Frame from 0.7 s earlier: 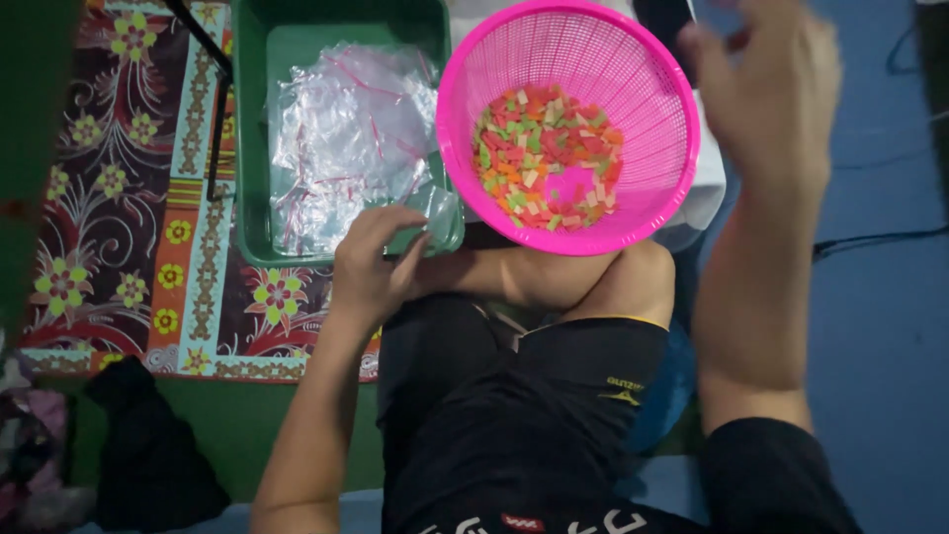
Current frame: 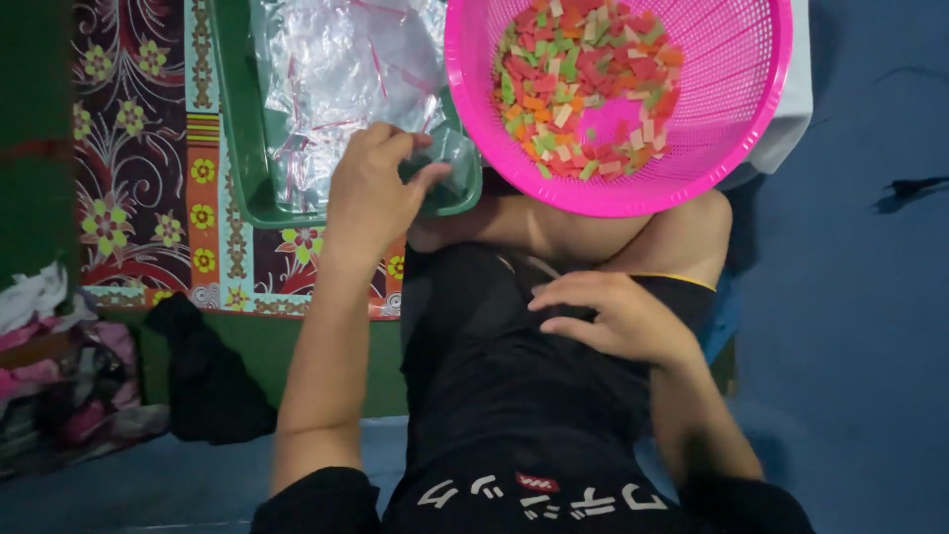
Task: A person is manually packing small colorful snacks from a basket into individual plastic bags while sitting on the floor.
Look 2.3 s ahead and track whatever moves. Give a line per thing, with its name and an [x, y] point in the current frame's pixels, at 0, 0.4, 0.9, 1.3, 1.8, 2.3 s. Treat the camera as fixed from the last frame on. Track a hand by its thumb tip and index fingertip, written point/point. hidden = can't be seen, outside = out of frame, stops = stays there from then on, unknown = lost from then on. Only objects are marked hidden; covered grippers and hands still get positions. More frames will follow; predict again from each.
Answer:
small clear plastic zip bag: [446, 154] [460, 151] [513, 247] [541, 267] [540, 273] [534, 281]
left hand: [451, 172]/[426, 152] [493, 183]/[478, 182] [476, 258]/[474, 263] [523, 290]/[526, 269] [523, 294]/[520, 290] [519, 291]/[512, 290]
right hand: [548, 324]/[534, 307] [532, 300]/[528, 274] [537, 266]/[539, 256] [554, 284]/[552, 283] [529, 294]/[548, 285] [537, 294]/[544, 288]

